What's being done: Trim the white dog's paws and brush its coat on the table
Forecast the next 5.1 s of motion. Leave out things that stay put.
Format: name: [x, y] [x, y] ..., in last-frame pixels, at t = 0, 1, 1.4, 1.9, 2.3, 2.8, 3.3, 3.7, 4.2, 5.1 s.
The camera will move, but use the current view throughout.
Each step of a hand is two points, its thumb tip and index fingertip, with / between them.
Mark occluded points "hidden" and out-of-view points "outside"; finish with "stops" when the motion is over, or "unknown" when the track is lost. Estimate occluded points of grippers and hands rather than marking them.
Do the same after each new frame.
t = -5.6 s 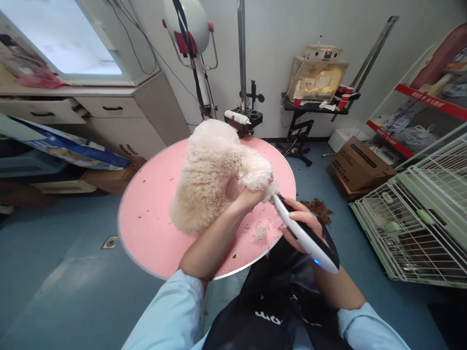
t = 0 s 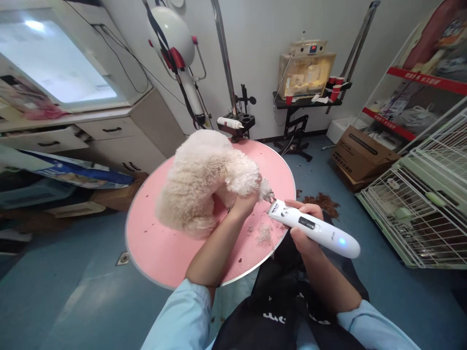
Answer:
white and black pet clipper: [314, 227] [315, 224] [312, 214] [308, 210] [302, 204] [250, 222] [236, 236] [311, 188] [275, 207] [245, 207]
fluffy white dog: [202, 177] [201, 168] [198, 166] [194, 163] [191, 165] [192, 159] [191, 165] [185, 167] [181, 168] [178, 166]
right hand: [292, 231]/[302, 214] [298, 228]/[300, 211] [304, 213]/[301, 203] [303, 207]/[295, 197] [300, 200]/[286, 198] [234, 241]/[243, 236] [226, 256]/[233, 251] [299, 187]/[297, 184] [264, 212]/[266, 201] [238, 208]/[235, 208]

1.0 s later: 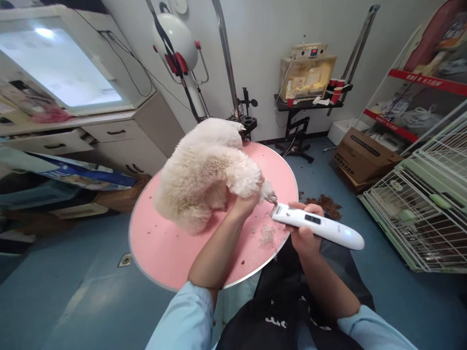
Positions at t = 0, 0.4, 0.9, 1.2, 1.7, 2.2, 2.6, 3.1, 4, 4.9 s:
white and black pet clipper: [318, 226] [314, 216] [310, 211] [304, 205] [252, 223] [238, 237] [314, 189] [277, 208] [247, 208] [243, 202]
fluffy white dog: [204, 169] [201, 167] [197, 163] [194, 166] [195, 159] [194, 166] [188, 168] [184, 169] [181, 167] [178, 166]
right hand: [301, 229]/[303, 213] [307, 214]/[304, 204] [305, 208]/[297, 198] [303, 201]/[288, 199] [236, 242]/[245, 237] [228, 257]/[235, 252] [301, 188]/[299, 186] [266, 213]/[268, 202] [241, 209]/[237, 209] [235, 216]/[238, 212]

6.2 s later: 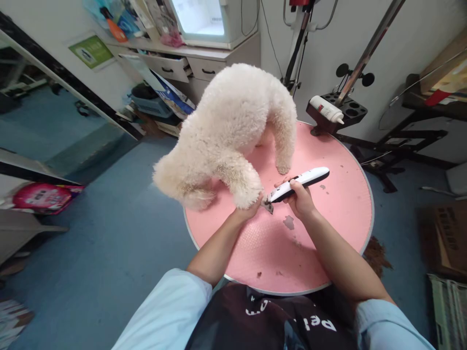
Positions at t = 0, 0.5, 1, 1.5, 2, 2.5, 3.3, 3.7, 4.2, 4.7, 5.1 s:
white and black pet clipper: [298, 184] [300, 190] [307, 192] [303, 187] [288, 168] [281, 169] [300, 183] [298, 187] [300, 191] [298, 184] [291, 182]
fluffy white dog: [227, 130] [228, 128] [227, 126] [222, 129] [219, 137] [216, 138] [214, 141] [213, 141] [211, 143] [217, 139] [224, 133]
left hand: [266, 191]/[262, 202] [266, 188]/[262, 200] [262, 183]/[261, 194] [252, 176]/[252, 181] [255, 185]/[251, 185] [256, 184]/[254, 182] [260, 186]/[264, 188] [263, 188]/[259, 191] [261, 186]/[258, 187] [263, 192]/[258, 195] [257, 187]/[257, 185]
right hand: [286, 180]/[284, 182] [283, 189]/[283, 186] [289, 190]/[290, 183] [290, 183]/[290, 182] [275, 165]/[276, 174] [269, 167]/[271, 171] [289, 175]/[284, 183] [281, 185]/[285, 183] [284, 189]/[290, 183] [282, 190]/[286, 181] [289, 182]/[285, 179]

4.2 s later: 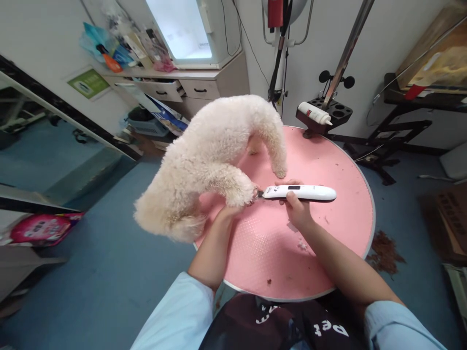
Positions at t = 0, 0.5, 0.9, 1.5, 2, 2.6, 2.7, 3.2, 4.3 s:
white and black pet clipper: [299, 193] [297, 186] [290, 185] [294, 194] [296, 196] [286, 205] [288, 204] [300, 190] [295, 193]
fluffy white dog: [209, 156] [215, 151] [220, 145] [227, 140] [226, 141] [224, 143] [225, 143] [214, 144] [207, 136]
left hand: [261, 191]/[258, 194] [264, 197]/[260, 201] [258, 193]/[257, 191] [263, 193]/[260, 197] [259, 194]/[264, 191] [262, 193]/[254, 199] [262, 192]/[255, 198] [265, 198]/[258, 201] [259, 202]/[255, 205]
right hand: [284, 192]/[289, 186] [283, 194]/[285, 184] [288, 185]/[284, 182] [277, 205]/[279, 192] [281, 206]/[282, 192] [269, 212]/[274, 199] [270, 213]/[274, 199] [281, 202]/[282, 189] [282, 204]/[281, 190]

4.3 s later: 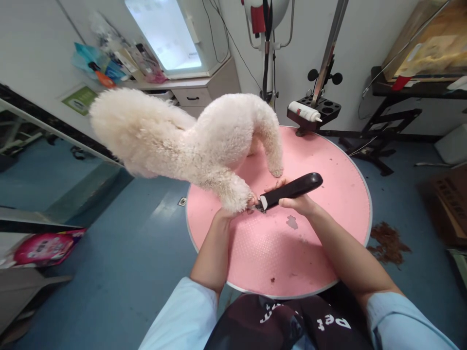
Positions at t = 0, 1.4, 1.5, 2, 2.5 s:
white and black pet clipper: [291, 191] [288, 192] [289, 196] [285, 198] [283, 193]
left hand: [257, 203]/[254, 206] [256, 197]/[256, 193] [256, 197]/[254, 194] [257, 197]/[255, 197] [257, 204]/[256, 203]
right hand: [280, 203]/[277, 189] [270, 197]/[277, 186] [269, 201]/[277, 190] [266, 204]/[273, 193] [267, 205]/[271, 198]

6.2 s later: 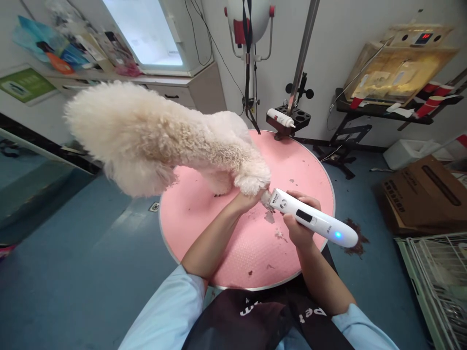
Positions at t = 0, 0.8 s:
right hand: [282, 215]/[298, 202] [294, 231]/[300, 212]

